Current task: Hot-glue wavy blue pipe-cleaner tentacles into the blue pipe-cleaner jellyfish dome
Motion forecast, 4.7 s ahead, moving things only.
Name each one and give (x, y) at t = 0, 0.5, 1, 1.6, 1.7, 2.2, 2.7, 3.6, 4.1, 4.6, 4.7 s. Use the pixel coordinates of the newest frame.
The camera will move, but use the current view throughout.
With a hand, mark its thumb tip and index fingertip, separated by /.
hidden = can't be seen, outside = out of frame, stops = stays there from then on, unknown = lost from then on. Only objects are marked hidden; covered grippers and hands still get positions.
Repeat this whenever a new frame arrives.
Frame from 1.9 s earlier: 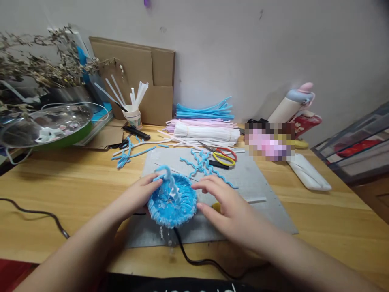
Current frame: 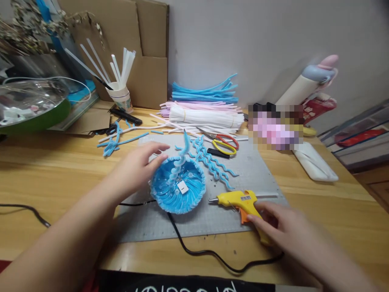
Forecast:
wavy blue pipe-cleaner tentacle: (182, 154) (199, 196) (129, 231) (136, 240) (135, 240) (135, 237) (142, 234) (142, 233) (145, 234) (125, 221) (123, 221)
left hand: (168, 156)/(170, 150) (172, 185)/(176, 186) (162, 196)/(165, 201) (166, 204)/(175, 204) (162, 205)/(173, 200) (158, 203)/(169, 194) (168, 195)/(169, 195) (163, 195)/(167, 191) (168, 192)/(167, 192) (167, 196)/(166, 187) (165, 195)/(164, 187)
right hand: (250, 212)/(254, 214) (188, 217)/(182, 205) (188, 213)/(184, 210) (187, 214)/(183, 210) stops

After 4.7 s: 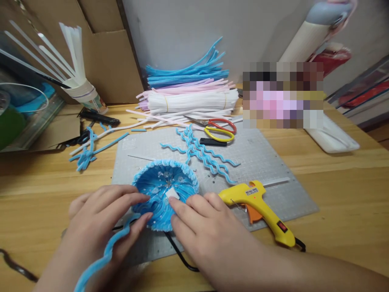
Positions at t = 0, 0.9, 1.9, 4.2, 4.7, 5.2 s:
wavy blue pipe-cleaner tentacle: (112, 243) (90, 257) stops
left hand: (149, 212)/(148, 201) (136, 235)/(142, 213) (135, 228)/(136, 193) (42, 203)/(102, 172) (119, 160)/(133, 133) unknown
right hand: (180, 232)/(176, 224) (144, 212)/(138, 209) (160, 168)/(163, 189) unknown

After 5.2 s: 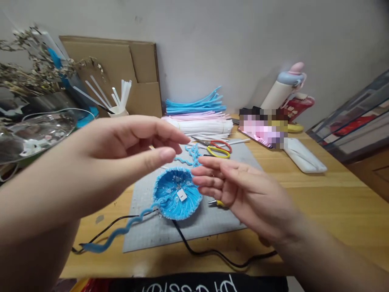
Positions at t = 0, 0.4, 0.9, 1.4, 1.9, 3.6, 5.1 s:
wavy blue pipe-cleaner tentacle: (123, 230) (123, 230) (123, 230) (123, 230) (123, 230) (123, 230) (191, 230)
left hand: (177, 155)/(179, 146) (177, 171)/(183, 178) (168, 173)/(168, 187) (169, 178)/(169, 189) (154, 161)/(153, 169) unknown
right hand: (219, 161)/(204, 161) (220, 161)/(174, 175) (221, 170)/(174, 180) (222, 178)/(172, 182) (228, 184)/(180, 189) (239, 195)/(221, 188) (184, 215)/(180, 217)

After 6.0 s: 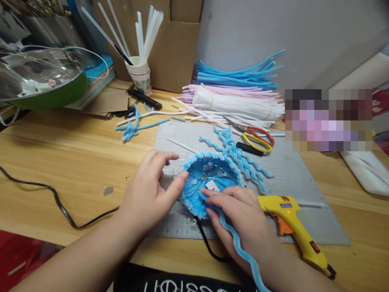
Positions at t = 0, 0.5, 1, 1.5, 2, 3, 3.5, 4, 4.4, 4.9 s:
blue pipe-cleaner jellyfish dome: (211, 185) (211, 185) (216, 184) (214, 184) (215, 192) (216, 192) (215, 193) (216, 193) (217, 191) (215, 188)
wavy blue pipe-cleaner tentacle: (237, 242) (221, 243) (208, 238) (183, 226) (168, 221) (169, 222) (169, 221) (171, 222) (173, 220) (186, 247)
left hand: (184, 174)/(181, 162) (195, 196)/(203, 193) (194, 197)/(203, 189) (198, 196)/(197, 188) (190, 194)/(185, 187) (190, 190)/(188, 189) (189, 189)/(186, 188) (190, 189)/(187, 188) (177, 199)/(179, 179) (174, 184)/(170, 165)
right hand: (212, 208)/(204, 205) (247, 214)/(227, 202) (236, 212)/(226, 200) (233, 211)/(225, 194) (232, 227)/(231, 236) (232, 228)/(232, 238) (232, 227)/(233, 239) (231, 227)/(232, 239) (237, 220)/(235, 230) (242, 202)/(243, 167)

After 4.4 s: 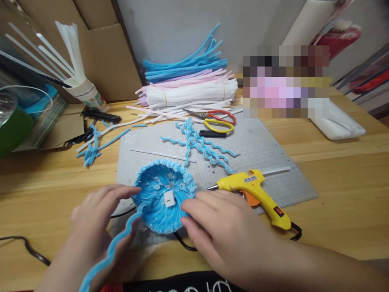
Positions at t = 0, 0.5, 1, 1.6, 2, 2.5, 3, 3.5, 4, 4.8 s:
blue pipe-cleaner jellyfish dome: (165, 195) (161, 193) hidden hidden hidden hidden hidden hidden (133, 230) hidden
wavy blue pipe-cleaner tentacle: (115, 242) (125, 260) hidden hidden hidden hidden hidden hidden hidden hidden
left hand: (139, 213)/(138, 192) (126, 201)/(122, 182) unknown
right hand: (186, 218)/(190, 227) (191, 198)/(187, 163) unknown

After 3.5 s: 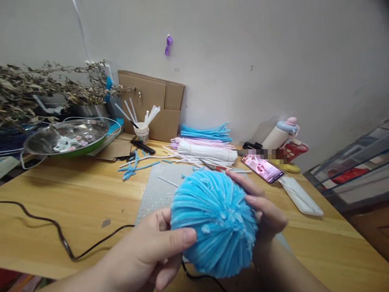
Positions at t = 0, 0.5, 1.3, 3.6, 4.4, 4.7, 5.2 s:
blue pipe-cleaner jellyfish dome: (213, 221) (201, 207) (203, 216) hidden (186, 195) (180, 194) (177, 203)
wavy blue pipe-cleaner tentacle: hidden hidden hidden hidden (169, 164) (165, 165) (136, 202)
left hand: (201, 229)/(195, 242) (202, 217)/(195, 223) (197, 207)/(203, 189) (159, 198)/(152, 187) (146, 189)/(138, 184) (158, 199)/(152, 192) (175, 212)/(166, 209)
right hand: (237, 212)/(241, 201) (228, 186)/(217, 175) (227, 195)/(221, 180) unknown

